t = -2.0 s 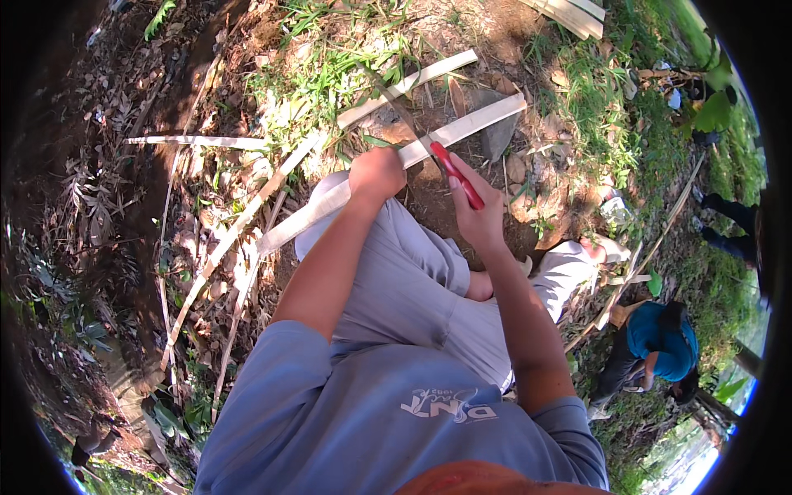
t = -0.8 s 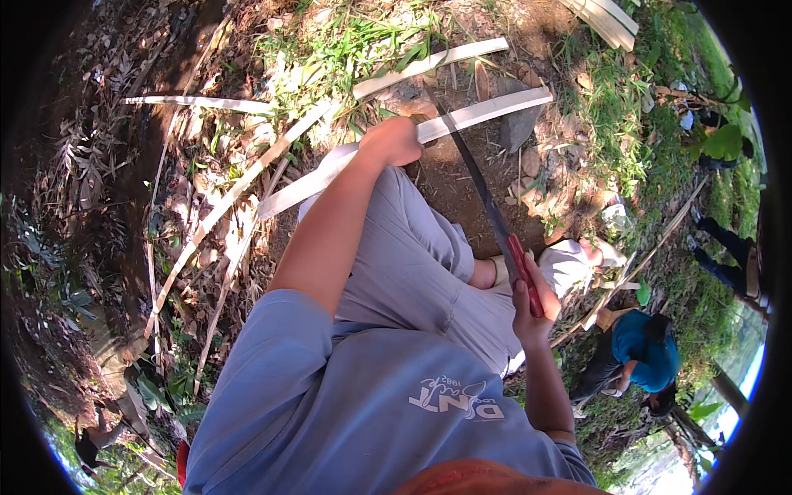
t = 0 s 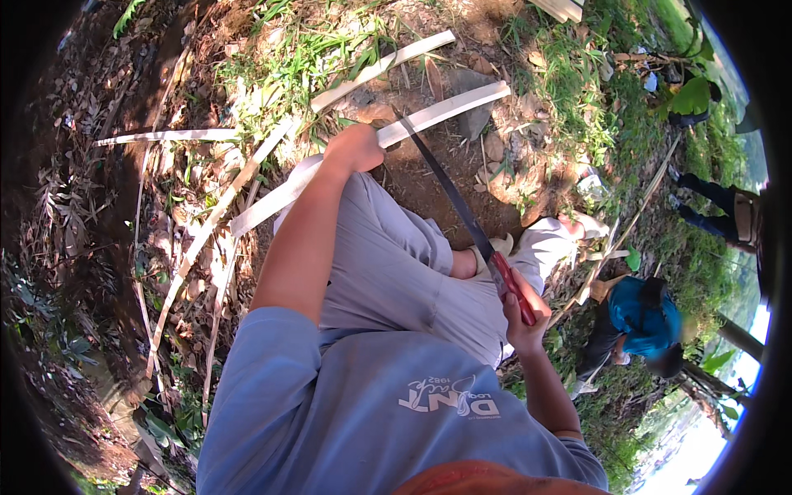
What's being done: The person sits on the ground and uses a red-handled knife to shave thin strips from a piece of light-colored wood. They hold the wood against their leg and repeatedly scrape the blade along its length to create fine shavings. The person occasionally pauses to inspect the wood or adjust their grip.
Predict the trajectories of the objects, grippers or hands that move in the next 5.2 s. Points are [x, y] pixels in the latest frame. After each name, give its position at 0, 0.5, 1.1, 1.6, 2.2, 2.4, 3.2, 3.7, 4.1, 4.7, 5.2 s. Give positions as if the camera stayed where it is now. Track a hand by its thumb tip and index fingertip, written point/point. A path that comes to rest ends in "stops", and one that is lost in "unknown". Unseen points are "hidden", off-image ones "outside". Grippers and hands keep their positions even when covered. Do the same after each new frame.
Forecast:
red-handled hand saw: [468, 219] [417, 128] [397, 141] [397, 121] [466, 206] [435, 170] [397, 121] [458, 207] [382, 106] [464, 219] [375, 102]
flat pale bamboo strip: [369, 144] [367, 140] [350, 153] [346, 137] [343, 132] [340, 142] [355, 141] stops
left hand: [375, 153]/[366, 150] [373, 149]/[367, 143] [357, 161]/[346, 154] [352, 146]/[339, 146] [349, 146]/[338, 143] [346, 147]/[339, 147] [389, 141]/[351, 148] stops
right hand: [508, 294]/[514, 270] [441, 180]/[445, 155] [420, 194]/[426, 163] [396, 176]/[401, 145] [468, 275]/[474, 241] [446, 235]/[449, 201] [432, 176]/[435, 153] [494, 268]/[496, 239] [407, 151]/[410, 126] [509, 286]/[512, 257] [406, 140]/[406, 116]

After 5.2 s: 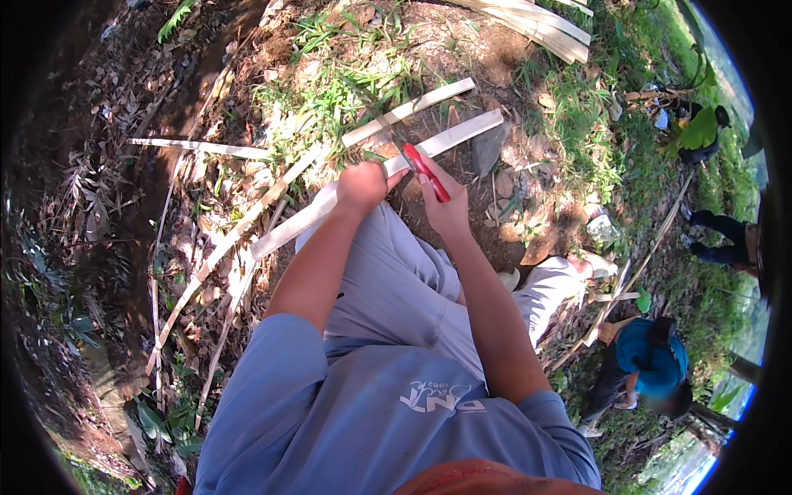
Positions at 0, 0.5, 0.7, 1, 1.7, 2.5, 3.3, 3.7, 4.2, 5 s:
red-handled hand saw: [397, 139] [475, 244] [406, 154] [404, 150] [409, 158] [475, 231] [482, 223] [487, 221] [484, 223] [476, 232]
right hand: [422, 174]/[424, 153] [509, 302]/[512, 278] [437, 197]/[438, 174] [434, 191]/[436, 169] [440, 205]/[441, 183] [513, 289]/[518, 265] [502, 281]/[510, 248] [492, 286]/[500, 252] [510, 271]/[511, 243] [512, 285]/[518, 258]

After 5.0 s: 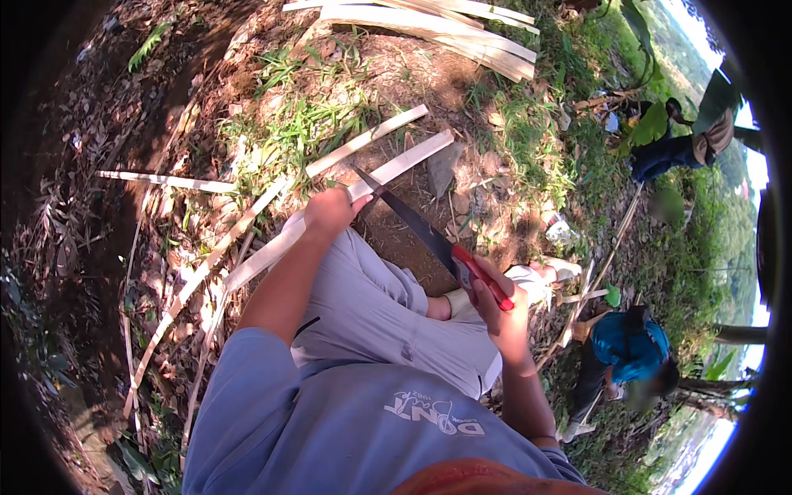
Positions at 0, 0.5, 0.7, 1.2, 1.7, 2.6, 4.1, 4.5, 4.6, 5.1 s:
red-handled hand saw: [436, 241] [424, 243] [400, 219] [345, 151] [413, 235] [426, 242] [416, 254] [428, 260] [428, 263] [409, 217]
left hand: [372, 200]/[339, 204] [370, 197]/[342, 205] [368, 198]/[341, 206] [365, 199]/[339, 207] [366, 194]/[339, 212] [355, 194]/[328, 203] [353, 193]/[323, 198] [362, 203]/[331, 203] [362, 205]/[333, 206] [367, 208]/[338, 206]
right hand: [475, 285]/[477, 261] [462, 293]/[462, 271] [435, 261]/[437, 239] [371, 188]/[372, 170] [450, 280]/[452, 262] [469, 292]/[469, 269] [453, 325]/[458, 294] [458, 329]/[466, 299] [460, 330]/[470, 302] [440, 267]/[445, 246]

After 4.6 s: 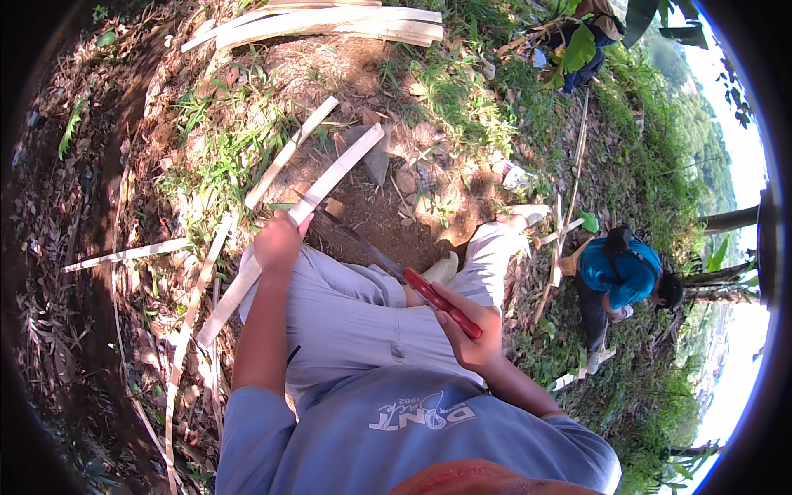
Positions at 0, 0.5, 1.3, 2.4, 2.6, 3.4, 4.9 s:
red-handled hand saw: [384, 259] [354, 216] [383, 254] [382, 241] [385, 222] [335, 217] [392, 269]
right hand: [437, 315]/[438, 285] [400, 257]/[399, 234] [437, 299]/[434, 275] [432, 282]/[426, 254] [429, 263]/[423, 233] [363, 256]/[359, 231] [440, 317]/[434, 289]

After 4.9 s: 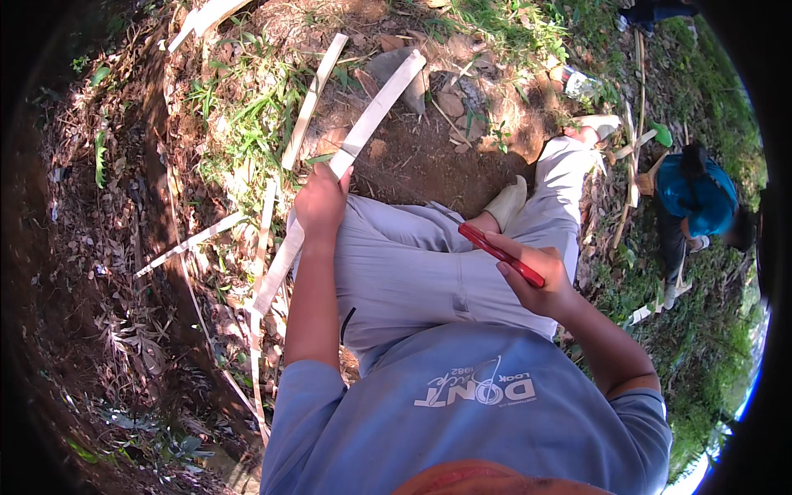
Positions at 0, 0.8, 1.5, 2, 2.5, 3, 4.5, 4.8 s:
red-handled hand saw: [439, 217] [389, 185] [343, 150] [460, 203] [358, 155] [381, 168] [447, 204] [344, 149]
right hand: [500, 269]/[490, 237] [440, 227]/[430, 197] [392, 177]/[384, 153] [520, 246]/[513, 215] [407, 186]/[401, 160] [440, 194]/[429, 168] [516, 245]/[507, 217] [393, 173]/[387, 151]

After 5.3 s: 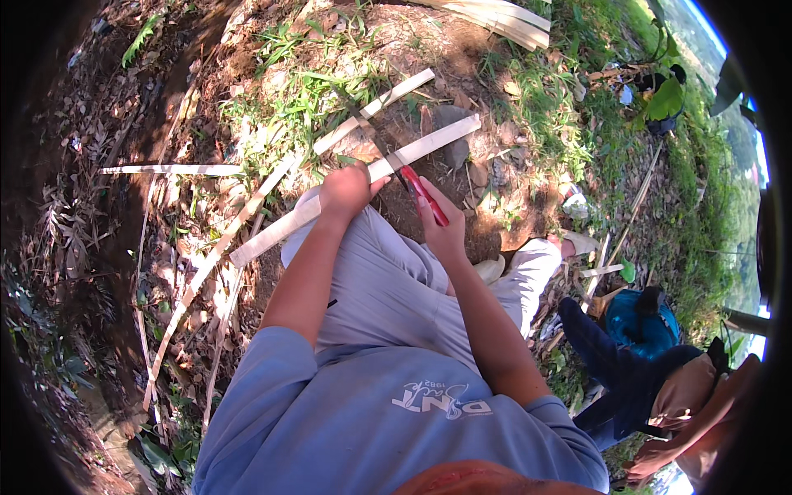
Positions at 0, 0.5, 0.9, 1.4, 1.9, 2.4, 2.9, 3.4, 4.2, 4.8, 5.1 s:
red-handled hand saw: [394, 161] [388, 152] [445, 229] [479, 235] [459, 209] [384, 146] [469, 251] [484, 253] [383, 148] [465, 260] [464, 262]
left hand: [384, 183]/[355, 181] [367, 184]/[356, 180] [365, 184]/[352, 182] [361, 180]/[350, 187] [364, 184]/[352, 184] [364, 184]/[354, 183] [367, 185]/[357, 186] [365, 188]/[357, 185] stops
right hand: [421, 199]/[422, 179] [413, 190]/[416, 169] [480, 275]/[483, 252] [529, 287]/[525, 263] [507, 247]/[504, 221] [411, 181]/[413, 162] [510, 304]/[510, 281] [535, 301]/[536, 277] [404, 183]/[409, 162] [505, 319]/[507, 297] [505, 316]/[508, 291]

